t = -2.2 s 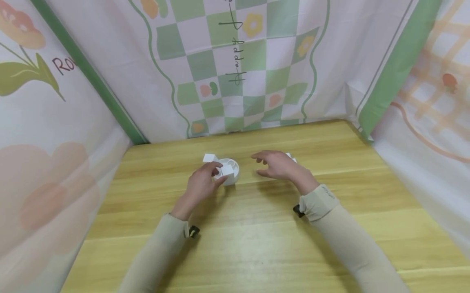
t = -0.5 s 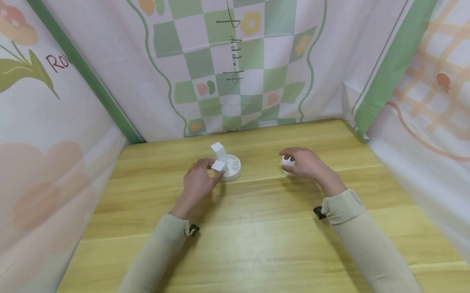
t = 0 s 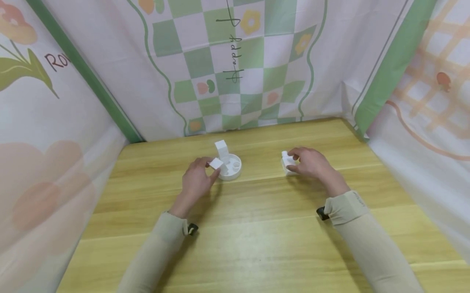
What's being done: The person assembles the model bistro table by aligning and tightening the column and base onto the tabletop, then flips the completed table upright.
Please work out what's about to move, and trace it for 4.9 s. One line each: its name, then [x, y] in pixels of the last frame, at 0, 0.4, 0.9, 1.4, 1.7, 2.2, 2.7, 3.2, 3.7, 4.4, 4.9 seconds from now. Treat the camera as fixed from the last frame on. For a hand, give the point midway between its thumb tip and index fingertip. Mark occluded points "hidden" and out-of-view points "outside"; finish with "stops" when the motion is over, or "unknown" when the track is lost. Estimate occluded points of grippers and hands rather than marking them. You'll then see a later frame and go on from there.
white square table leg: [288, 161] [288, 162] [287, 162] [285, 162] [284, 160] [279, 155] [273, 154] [266, 156] [257, 158] [246, 161] [240, 156]
right hand: [298, 160] [299, 163] [300, 167] [301, 165] [299, 160] [293, 153] [287, 150] [278, 151] [268, 153] [256, 156] [245, 154]

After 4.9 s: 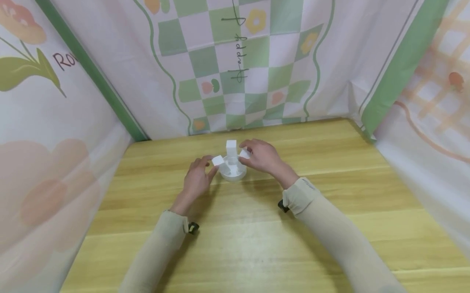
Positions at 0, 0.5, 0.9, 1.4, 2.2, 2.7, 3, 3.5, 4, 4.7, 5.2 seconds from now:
white square table leg: [244, 156] [239, 155] [239, 156] [240, 160] [236, 159] [234, 159] [235, 157] [240, 158] [241, 163] stops
right hand: [249, 153] [250, 155] [247, 154] [250, 160] [244, 160] [245, 158] [246, 157] [251, 157] [252, 162] [252, 162] [256, 164]

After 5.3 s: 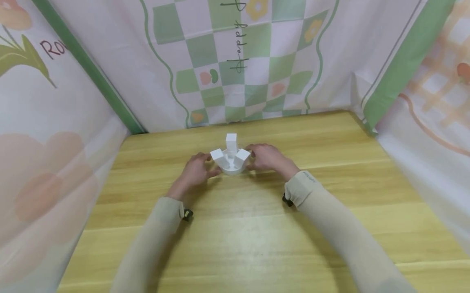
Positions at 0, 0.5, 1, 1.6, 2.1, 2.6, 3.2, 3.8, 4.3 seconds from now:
white round tabletop: [232, 164] [232, 164] [232, 164] [232, 161] [231, 157] [229, 149] [232, 149] [237, 145] [239, 146]
white square table leg: [219, 158] [219, 158] [219, 158] [218, 151] [217, 144] [216, 135] [218, 131] [222, 133] hidden
white square table leg: [231, 143] [231, 143] [232, 143] [231, 137] [231, 133] [229, 131] hidden hidden [240, 168]
white square table leg: [241, 158] [241, 158] [241, 158] [242, 150] [242, 143] [241, 132] [243, 129] [251, 131] hidden
left hand: [226, 165] [230, 166] [229, 165] [231, 159] [228, 157] [228, 151] [228, 149] [231, 145] [234, 149]
right hand: [256, 159] [254, 162] [253, 163] [255, 160] [254, 156] [253, 146] [257, 145] [260, 144] [262, 146]

